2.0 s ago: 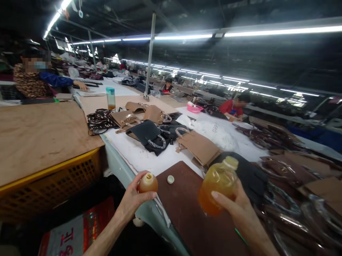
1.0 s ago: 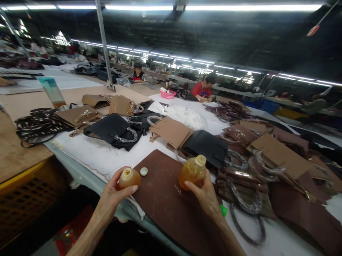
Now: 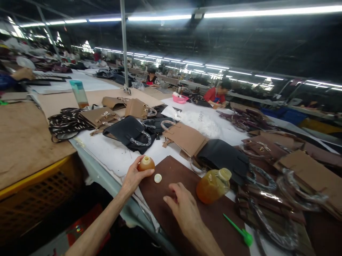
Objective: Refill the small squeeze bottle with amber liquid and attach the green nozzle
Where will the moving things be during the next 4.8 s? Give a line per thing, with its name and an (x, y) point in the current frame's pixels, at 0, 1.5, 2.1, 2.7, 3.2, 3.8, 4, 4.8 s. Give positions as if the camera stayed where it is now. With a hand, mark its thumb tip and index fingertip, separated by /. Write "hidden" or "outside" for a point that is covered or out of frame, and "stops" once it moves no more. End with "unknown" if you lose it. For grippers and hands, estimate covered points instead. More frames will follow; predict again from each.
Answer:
small amber squeeze bottle: (146, 165) hidden (166, 184) stops
white bottle cap: (158, 178) hidden (262, 186) (241, 172) (237, 171) (234, 173) (232, 173) (226, 170)

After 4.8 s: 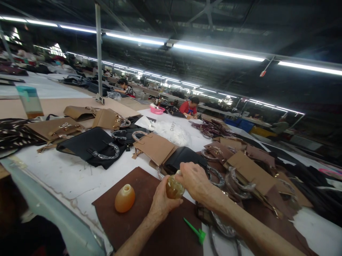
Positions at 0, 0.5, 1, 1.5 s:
right hand: (178, 176)/(182, 175) (181, 177)/(180, 183) (179, 175)/(183, 177) (181, 176)/(180, 180)

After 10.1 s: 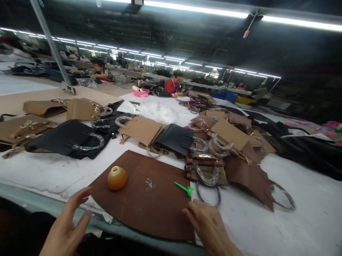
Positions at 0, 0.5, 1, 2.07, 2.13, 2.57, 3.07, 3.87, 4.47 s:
small amber squeeze bottle: (117, 178) (116, 178) (116, 177) (120, 184) (120, 184) (121, 184) (123, 182) (118, 190) (115, 205)
green nozzle: (186, 190) (179, 188) (171, 177) (112, 175) (112, 175) (114, 177) (115, 176) (117, 176) (116, 185)
right hand: (186, 208)/(189, 215) (188, 189)/(185, 191) (171, 175)/(171, 178) (118, 173)/(118, 176) (118, 173)/(117, 177) (116, 178)/(119, 182) (118, 180)/(120, 180) (124, 182)/(121, 181) (117, 191)/(124, 192)

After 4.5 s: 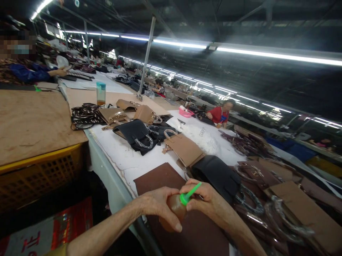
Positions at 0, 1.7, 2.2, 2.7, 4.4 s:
small amber squeeze bottle: (174, 212) (174, 201) (177, 193) (180, 187) (185, 207)
green nozzle: (187, 196) (184, 186) (191, 198) (192, 180) (197, 196)
left hand: (180, 234)/(186, 208) (185, 214)/(185, 199) unknown
right hand: (185, 202)/(185, 205) (198, 194)/(193, 181) (187, 208)/(186, 209) (186, 181)/(187, 187) (203, 208)/(199, 192)

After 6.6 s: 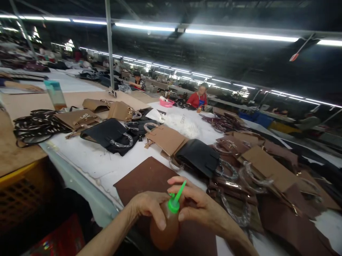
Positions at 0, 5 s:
dark brown and cream patterned apron: (38, 127) outside
left hand: (164, 234)/(179, 226) outside
right hand: (178, 217)/(168, 196) (156, 192)/(155, 177)

